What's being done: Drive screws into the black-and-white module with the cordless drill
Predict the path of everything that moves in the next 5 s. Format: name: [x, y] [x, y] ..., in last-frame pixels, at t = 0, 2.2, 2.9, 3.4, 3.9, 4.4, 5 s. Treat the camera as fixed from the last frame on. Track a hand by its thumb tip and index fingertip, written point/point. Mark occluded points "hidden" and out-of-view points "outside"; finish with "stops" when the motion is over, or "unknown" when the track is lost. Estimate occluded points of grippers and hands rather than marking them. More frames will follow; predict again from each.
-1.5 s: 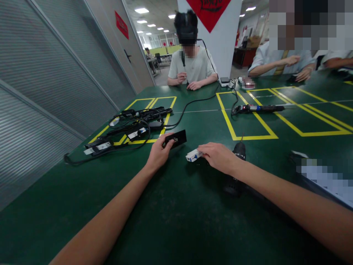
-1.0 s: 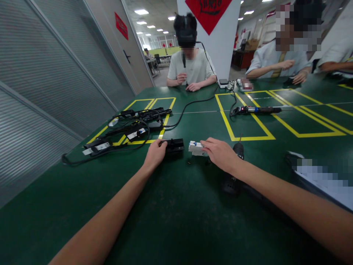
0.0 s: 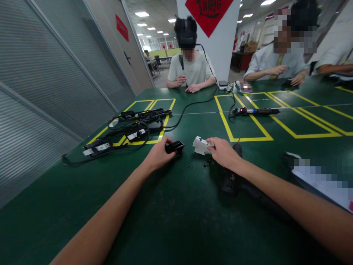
black plastic housing: [174, 148] [105, 189] stops
white module with blue switch: [202, 146] [101, 175] [174, 192] [126, 186] [83, 180] [96, 176] [111, 172]
left hand: [176, 152]/[173, 144] [104, 184]/[111, 169] [173, 196]/[178, 188] unknown
right hand: [206, 148]/[204, 143] [186, 196]/[174, 191] [184, 194]/[179, 189] [183, 196]/[178, 194] stops

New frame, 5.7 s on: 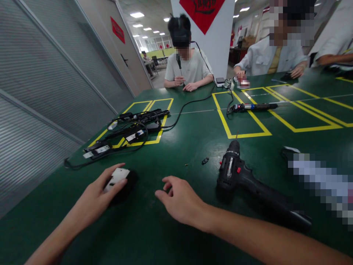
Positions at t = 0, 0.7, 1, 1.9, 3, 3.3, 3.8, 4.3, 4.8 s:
black plastic housing: [127, 188] [132, 202] [137, 197] [141, 188] [113, 188] stops
white module with blue switch: [116, 180] [120, 199] [131, 185] [131, 189] [101, 188] stops
small black clip: [205, 160] [205, 160] [205, 160] [205, 160] [206, 161] [202, 158] [201, 159] [198, 157] [198, 156]
small screw: [186, 165] [186, 165] [186, 165] [186, 165] [186, 165] [190, 162] [196, 158] hidden hidden
left hand: [124, 176]/[123, 164] [125, 191]/[128, 183] [138, 183]/[139, 178] [138, 195]/[137, 179] [173, 172]/[175, 164] [186, 166]/[190, 166] [196, 159]/[199, 155] [196, 155]/[200, 152] [197, 156]/[201, 152]
right hand: [157, 193]/[160, 182] [132, 195]/[130, 188] [137, 190]/[135, 183] [135, 193]/[134, 185] [205, 162]/[203, 158] [204, 163]/[201, 158] [201, 159]/[200, 158] [196, 156]/[195, 156] [195, 158]/[194, 157]

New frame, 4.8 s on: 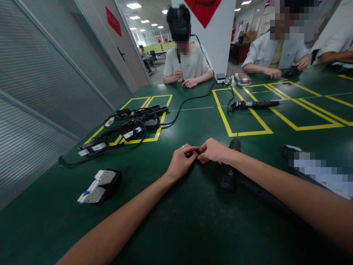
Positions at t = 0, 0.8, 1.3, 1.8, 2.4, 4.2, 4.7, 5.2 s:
black plastic housing: [110, 187] [110, 187] [110, 187] [110, 187] [110, 187] hidden hidden [134, 160]
white module with blue switch: [97, 187] [97, 187] [97, 187] [97, 187] [97, 187] [93, 186] [93, 187] [124, 165]
small black clip: [198, 154] [196, 154] [194, 157] [188, 154] [102, 184] hidden hidden hidden
left hand: [197, 154]/[201, 150] [196, 153]/[195, 147] [194, 156]/[194, 157] [188, 153]/[190, 152] [78, 180]/[86, 175] unknown
right hand: [195, 156]/[193, 156] [192, 159]/[191, 160] [191, 161]/[190, 161] [188, 157]/[187, 154] [110, 189]/[110, 184] [94, 184]/[99, 181] [98, 185]/[104, 181] [128, 161]/[132, 160]

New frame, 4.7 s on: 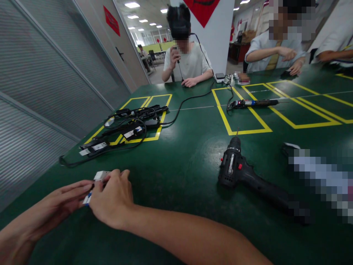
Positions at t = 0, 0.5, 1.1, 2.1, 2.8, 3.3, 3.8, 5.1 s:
black plastic housing: hidden [135, 159] [195, 148] [206, 141] [201, 135] stops
white module with blue switch: [95, 185] [126, 163] [203, 139] [206, 145] [201, 138] stops
black cordless drill: [250, 178] [250, 178] [250, 178] [238, 168] [269, 146] [271, 155] [274, 159] [270, 164]
left hand: [93, 188]/[99, 179] [126, 162]/[129, 158] [197, 140]/[202, 138] [207, 151]/[211, 144] [204, 143]/[203, 129] [205, 141]/[202, 133] stops
right hand: [100, 183]/[106, 179] [130, 160]/[133, 158] [199, 138]/[200, 137] [248, 185]/[244, 158] [254, 150]/[243, 146] [263, 154]/[246, 153] [263, 160]/[251, 160] [258, 168]/[249, 174]

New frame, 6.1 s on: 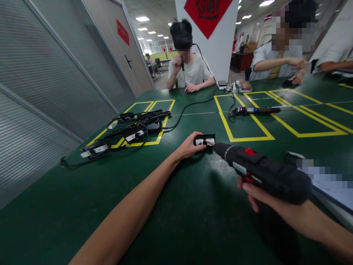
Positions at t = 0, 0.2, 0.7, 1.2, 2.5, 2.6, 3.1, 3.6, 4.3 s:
right hand: [246, 187]/[242, 188] [253, 176]/[246, 180] [253, 178]/[247, 185] [253, 178]/[247, 187] [251, 177]/[246, 184] [252, 178]/[248, 185] [253, 181]/[246, 184] [254, 181]/[246, 184] [254, 184]/[246, 186]

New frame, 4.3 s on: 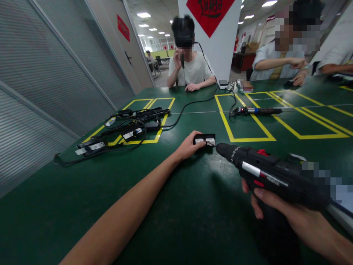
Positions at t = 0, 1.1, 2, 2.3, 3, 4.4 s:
right hand: [256, 187]/[248, 189] [257, 184]/[247, 187] [249, 185]/[245, 193] [254, 183]/[247, 188] [253, 182]/[249, 189] [252, 184]/[251, 199]

